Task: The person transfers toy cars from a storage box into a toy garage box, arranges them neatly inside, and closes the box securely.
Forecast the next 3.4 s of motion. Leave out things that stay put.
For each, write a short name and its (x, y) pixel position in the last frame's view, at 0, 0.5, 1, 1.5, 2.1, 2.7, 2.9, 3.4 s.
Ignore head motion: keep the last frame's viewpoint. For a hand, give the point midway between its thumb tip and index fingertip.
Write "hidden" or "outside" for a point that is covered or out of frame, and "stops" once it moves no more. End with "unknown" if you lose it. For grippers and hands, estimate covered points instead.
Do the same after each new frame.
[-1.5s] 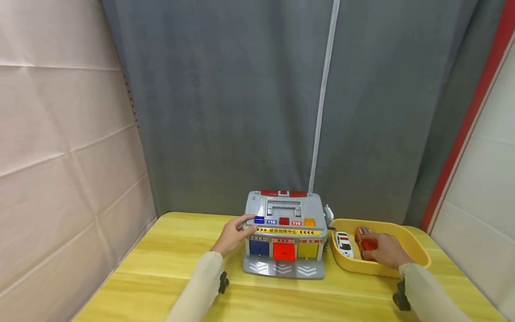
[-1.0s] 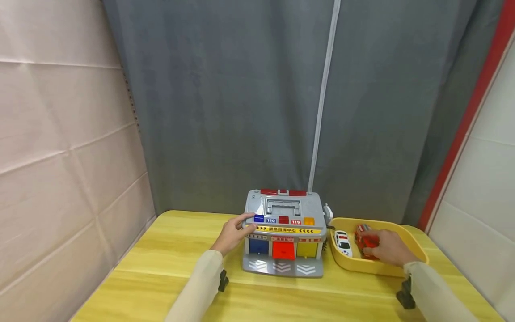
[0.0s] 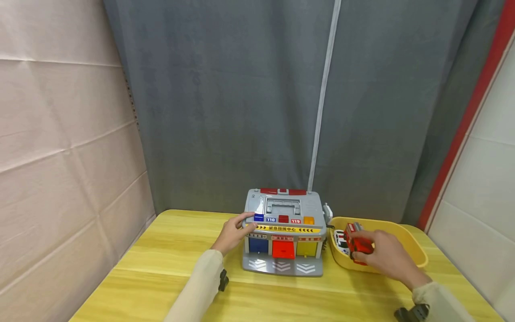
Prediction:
red toy fire truck: (358, 241) (346, 252) (319, 271) (291, 274) (284, 271) stops
right hand: (352, 249) (341, 266) (313, 288) (284, 287) (280, 278) (291, 278) (294, 276) (292, 263)

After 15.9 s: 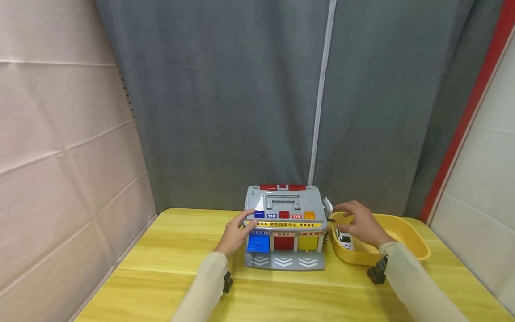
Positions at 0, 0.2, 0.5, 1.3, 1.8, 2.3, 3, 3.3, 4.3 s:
white toy police car: (344, 239) (344, 239) (345, 236) (345, 236) (350, 238) (350, 238) (353, 230) (353, 230) (350, 239)
right hand: (336, 220) (341, 231) (343, 239) (342, 242) (346, 244) (348, 244) (351, 237) (350, 239) (346, 248)

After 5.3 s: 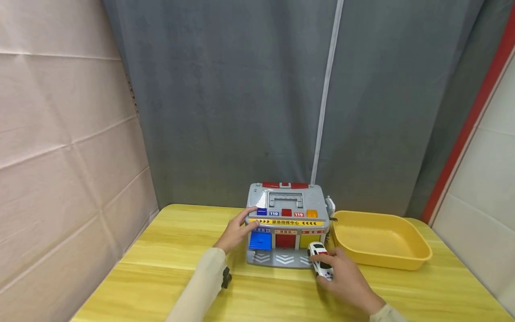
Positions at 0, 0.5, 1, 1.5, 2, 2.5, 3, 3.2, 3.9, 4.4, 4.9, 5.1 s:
white toy police car: (320, 260) (287, 262) (272, 262) (269, 261) (267, 261) (265, 262) (259, 266) (260, 262) stops
right hand: (314, 272) (281, 276) (264, 276) (270, 270) (266, 272) (269, 270) (261, 268) (262, 270) (262, 278) (265, 270) (268, 262) (267, 255)

